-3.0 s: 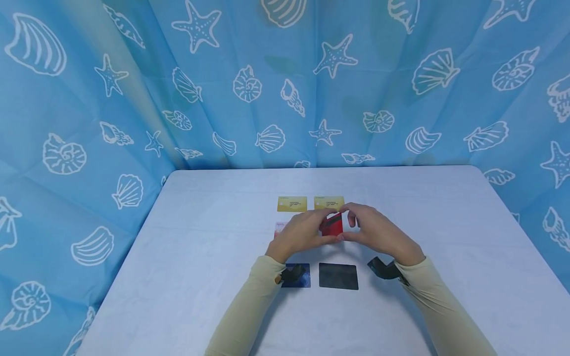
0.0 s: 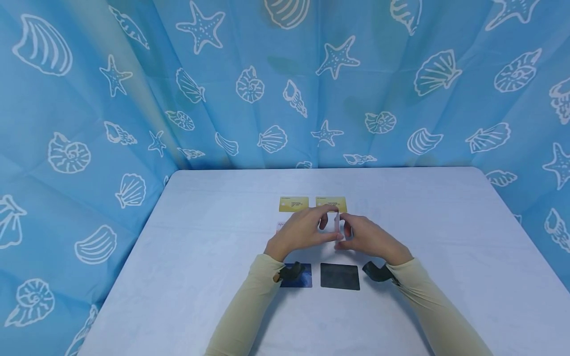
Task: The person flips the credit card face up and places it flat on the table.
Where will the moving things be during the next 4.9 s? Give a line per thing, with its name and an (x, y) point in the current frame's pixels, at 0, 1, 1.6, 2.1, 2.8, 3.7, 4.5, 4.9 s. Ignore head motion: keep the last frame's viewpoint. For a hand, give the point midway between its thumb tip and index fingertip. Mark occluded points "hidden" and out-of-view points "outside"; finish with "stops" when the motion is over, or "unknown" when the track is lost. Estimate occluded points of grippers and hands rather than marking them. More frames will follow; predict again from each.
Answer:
left hand: (342, 222) (338, 218) (333, 217) (330, 217) (327, 220) (325, 225) (323, 229) (323, 230)
right hand: (338, 234) (340, 229) (344, 228) (346, 228) stops

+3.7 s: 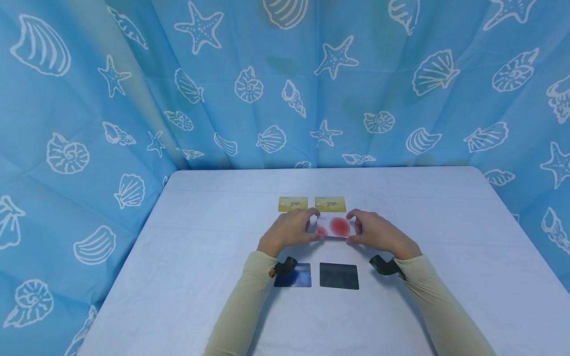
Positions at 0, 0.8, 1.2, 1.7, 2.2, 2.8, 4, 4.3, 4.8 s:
left hand: (324, 225) (323, 229) (322, 229) (322, 230) (323, 230) (323, 231) (323, 221) (317, 218) (306, 232)
right hand: (348, 228) (348, 230) (347, 231) (348, 231) (348, 231) (348, 231) (349, 215) (343, 211) (335, 217)

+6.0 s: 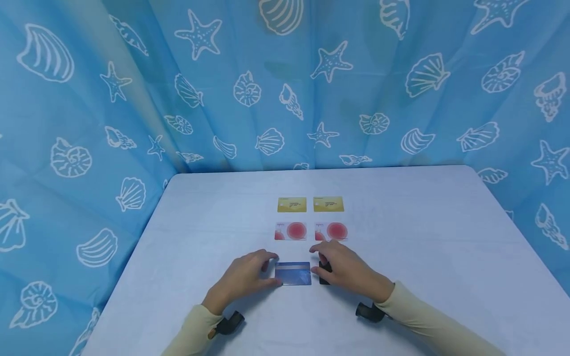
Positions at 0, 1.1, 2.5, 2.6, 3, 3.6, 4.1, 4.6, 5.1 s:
right hand: (315, 259) (310, 269) (309, 270) (309, 270) (309, 270) (309, 270) stops

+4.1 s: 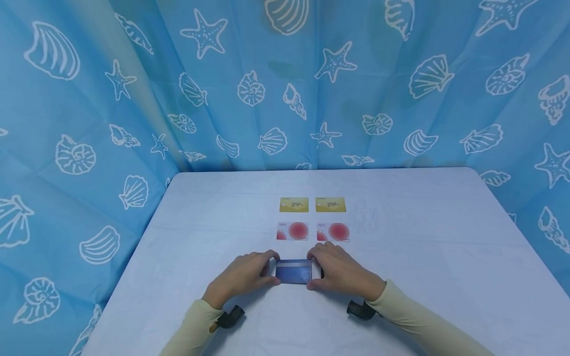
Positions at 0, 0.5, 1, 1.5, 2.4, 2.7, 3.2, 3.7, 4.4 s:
left hand: (284, 268) (287, 265) (293, 264) (298, 264) (303, 262) stops

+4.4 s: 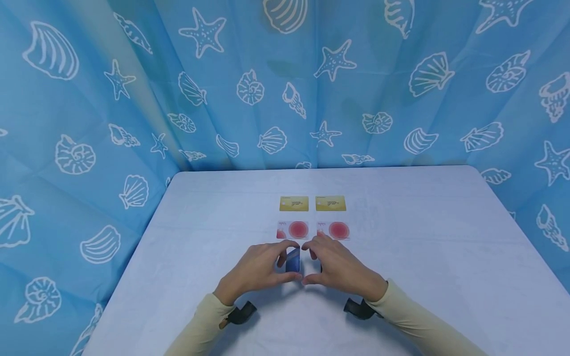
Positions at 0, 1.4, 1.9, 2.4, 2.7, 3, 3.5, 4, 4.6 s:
left hand: (304, 260) (304, 258) (304, 258) (300, 254) (297, 253) (294, 252) (290, 252) (288, 253) (285, 255)

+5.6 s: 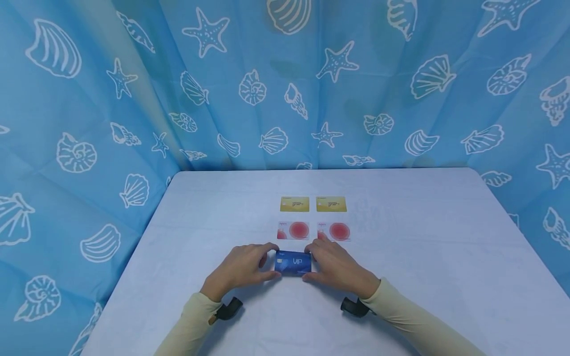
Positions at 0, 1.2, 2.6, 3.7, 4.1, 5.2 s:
left hand: (284, 260) (283, 262) (282, 262) (295, 254) (306, 257) (324, 268)
right hand: (308, 263) (306, 264) (306, 264) (339, 247) (347, 253) (351, 269)

